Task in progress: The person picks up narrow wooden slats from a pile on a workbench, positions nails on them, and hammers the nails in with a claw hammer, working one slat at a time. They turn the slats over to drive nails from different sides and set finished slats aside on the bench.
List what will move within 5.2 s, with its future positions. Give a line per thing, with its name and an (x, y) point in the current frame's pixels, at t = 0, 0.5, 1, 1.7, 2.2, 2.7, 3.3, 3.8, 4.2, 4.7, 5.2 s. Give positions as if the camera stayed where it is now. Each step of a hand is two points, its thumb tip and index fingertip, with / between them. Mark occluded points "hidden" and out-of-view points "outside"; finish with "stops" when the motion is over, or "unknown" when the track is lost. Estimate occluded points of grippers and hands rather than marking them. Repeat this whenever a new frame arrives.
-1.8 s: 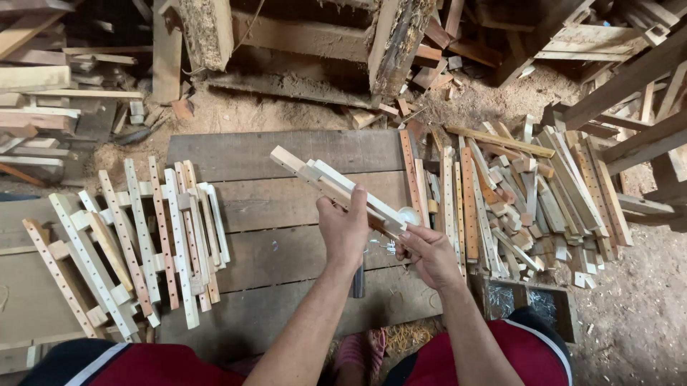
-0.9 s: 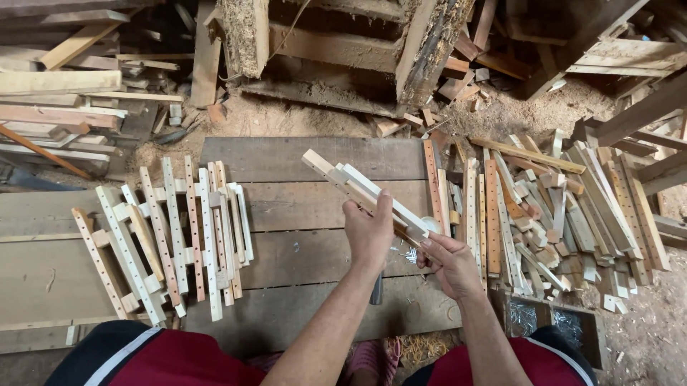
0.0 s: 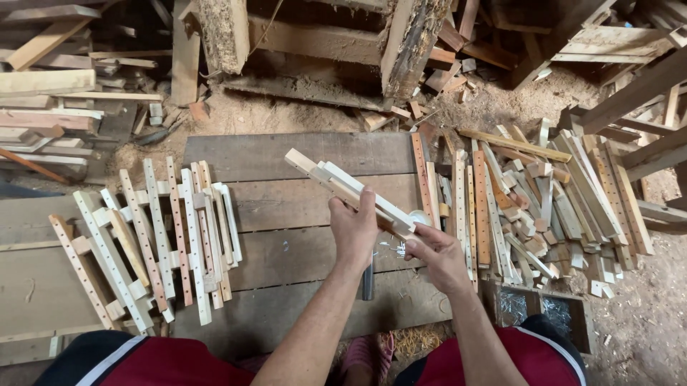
pale drilled wooden slat assembly: (354, 196) (358, 191) (366, 196) (382, 231) (381, 231) (384, 228) (377, 221) (375, 234) (336, 238) (333, 234) (326, 215)
left hand: (369, 189)/(354, 198) (369, 196)/(366, 194) (384, 205)/(374, 201) (370, 199)/(368, 179) (369, 200)/(368, 180) (368, 195)/(366, 184) (397, 218)/(381, 211) (360, 225)/(380, 204) (342, 228)/(336, 222) (338, 228)/(332, 226) (330, 199)/(328, 189)
right hand: (408, 243)/(413, 224) (404, 241)/(414, 229) (413, 254)/(420, 220) (409, 259)/(390, 259) (410, 260)/(386, 257) (416, 245)/(397, 255) (384, 251)/(385, 258) (402, 245)/(388, 255) (358, 235)/(358, 238) (346, 212)/(349, 208) (338, 202)/(342, 199)

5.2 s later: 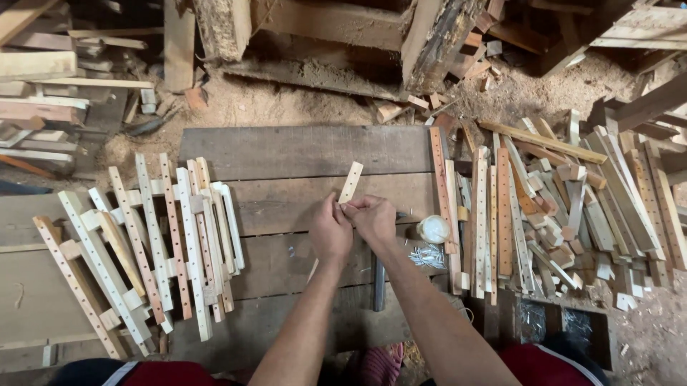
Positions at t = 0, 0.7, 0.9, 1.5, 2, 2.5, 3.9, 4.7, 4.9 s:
left hand: (338, 208)/(336, 195) (341, 214)/(340, 196) (341, 213)/(340, 197) (341, 215)/(340, 198) (341, 213)/(340, 197) (363, 214)/(352, 201) (359, 216)/(358, 209) (341, 207)/(344, 203) (339, 207)/(342, 201)
right hand: (346, 208)/(350, 204) (404, 248)/(403, 249) (412, 253)/(410, 252) (395, 257)/(397, 257) (392, 257)/(393, 253) (383, 231)/(383, 227) (362, 206)/(361, 204) (368, 221)/(376, 219) (363, 268)/(387, 258)

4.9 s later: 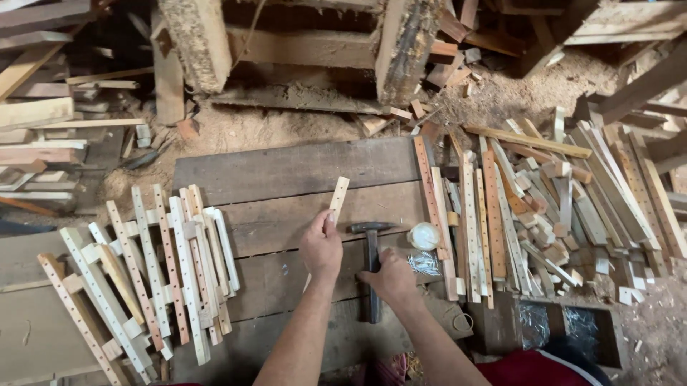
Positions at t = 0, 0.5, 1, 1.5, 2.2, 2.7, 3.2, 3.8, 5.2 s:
dark-handled hammer: (374, 267) (381, 264) (380, 228) (375, 233) (361, 240) (363, 239) (360, 239) (360, 238) (352, 236)
right hand: (360, 278)/(384, 267) (372, 266)/(370, 267) (375, 244)/(377, 228) (370, 245)/(372, 228) (367, 254)/(364, 229) (367, 254)/(364, 230) (363, 257)/(362, 235) (363, 253)/(362, 230) (354, 252)/(352, 227)

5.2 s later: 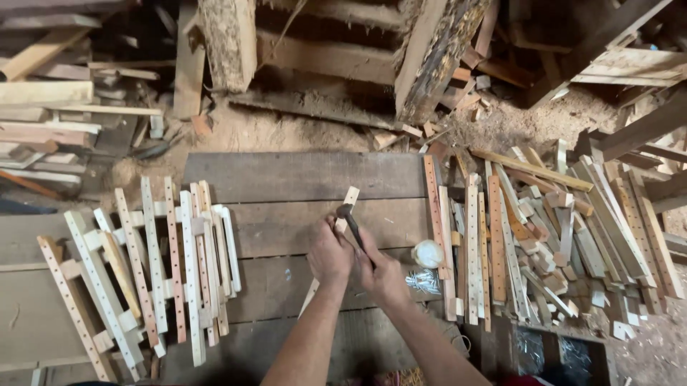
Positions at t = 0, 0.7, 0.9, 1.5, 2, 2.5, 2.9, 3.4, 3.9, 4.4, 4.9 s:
pale drilled wooden slat assembly: (328, 251) (332, 229) (324, 226) (311, 240) (312, 243) (316, 240) (315, 242) (314, 242) stops
dark-handled hammer: (360, 241) (386, 275) (386, 275) (386, 275) (386, 275) (386, 275) (386, 275) (394, 268) (370, 247) stops
left hand: (336, 230)/(333, 225) (320, 220)/(315, 219) (309, 219)/(307, 221) (341, 231)/(338, 226) (344, 231)/(337, 223) (347, 227)/(350, 223) (342, 220)/(346, 220) (340, 221)/(345, 218) (339, 225)/(343, 217) (337, 222)/(343, 215) (339, 226)/(336, 209)
right hand: (360, 256)/(360, 231) (381, 268)/(384, 274) (372, 253)/(369, 254) (395, 216)/(396, 214) (395, 215)/(393, 213) (356, 221)/(353, 221) (371, 242)/(385, 236) (385, 258)/(386, 260) (368, 257)/(365, 259) stops

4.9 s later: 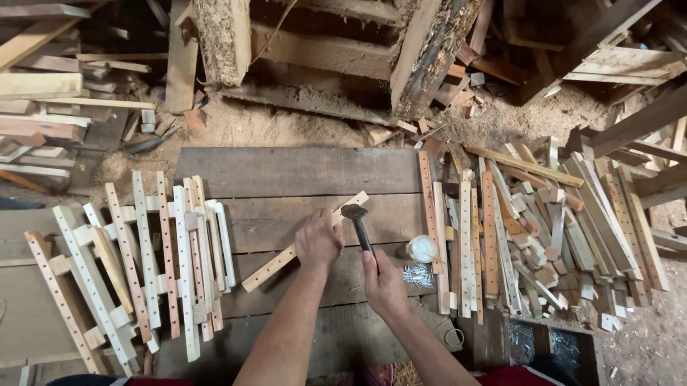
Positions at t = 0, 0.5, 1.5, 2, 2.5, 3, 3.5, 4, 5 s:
pale drilled wooden slat assembly: (305, 241) (307, 242) (307, 244) (299, 231) (300, 231) (315, 247) (343, 273) (286, 252) (287, 252)
dark-handled hammer: (365, 242) (360, 240) (366, 241) (374, 253) (364, 263) stops
left hand: (335, 225)/(332, 209) (337, 228)/(333, 218) (336, 231)/(333, 227) (326, 219)/(328, 204) (330, 217)/(331, 204) (348, 233)/(347, 227) (375, 257)/(373, 247) (315, 232)/(313, 216) (318, 223)/(321, 222)
right hand: (366, 257)/(362, 256) (361, 247)/(360, 263) (365, 250)/(367, 267) (366, 271)/(378, 264) (406, 276)/(414, 273) (402, 273)/(414, 272) (408, 271)/(411, 270) (380, 253)/(374, 254) (348, 228)/(347, 225)

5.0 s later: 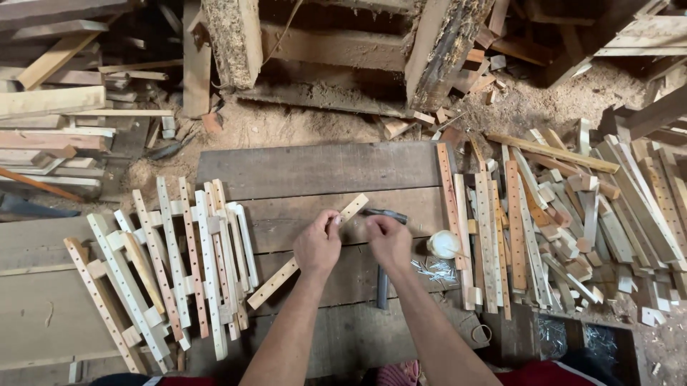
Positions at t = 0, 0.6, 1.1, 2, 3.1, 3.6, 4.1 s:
dark-handled hammer: (383, 268) (383, 268) (383, 268) (401, 249) (375, 243) (379, 234) (386, 236)
left hand: (337, 221)/(341, 220) (342, 224)/(343, 223) (349, 227)/(349, 222) (346, 223)/(350, 218) (347, 227)/(349, 220) stops
right hand: (368, 225)/(367, 223) (348, 224)/(349, 222) (358, 224)/(355, 224) (396, 248)/(397, 251) (373, 251)/(369, 242) (379, 246)/(375, 234) (382, 252)/(377, 252)

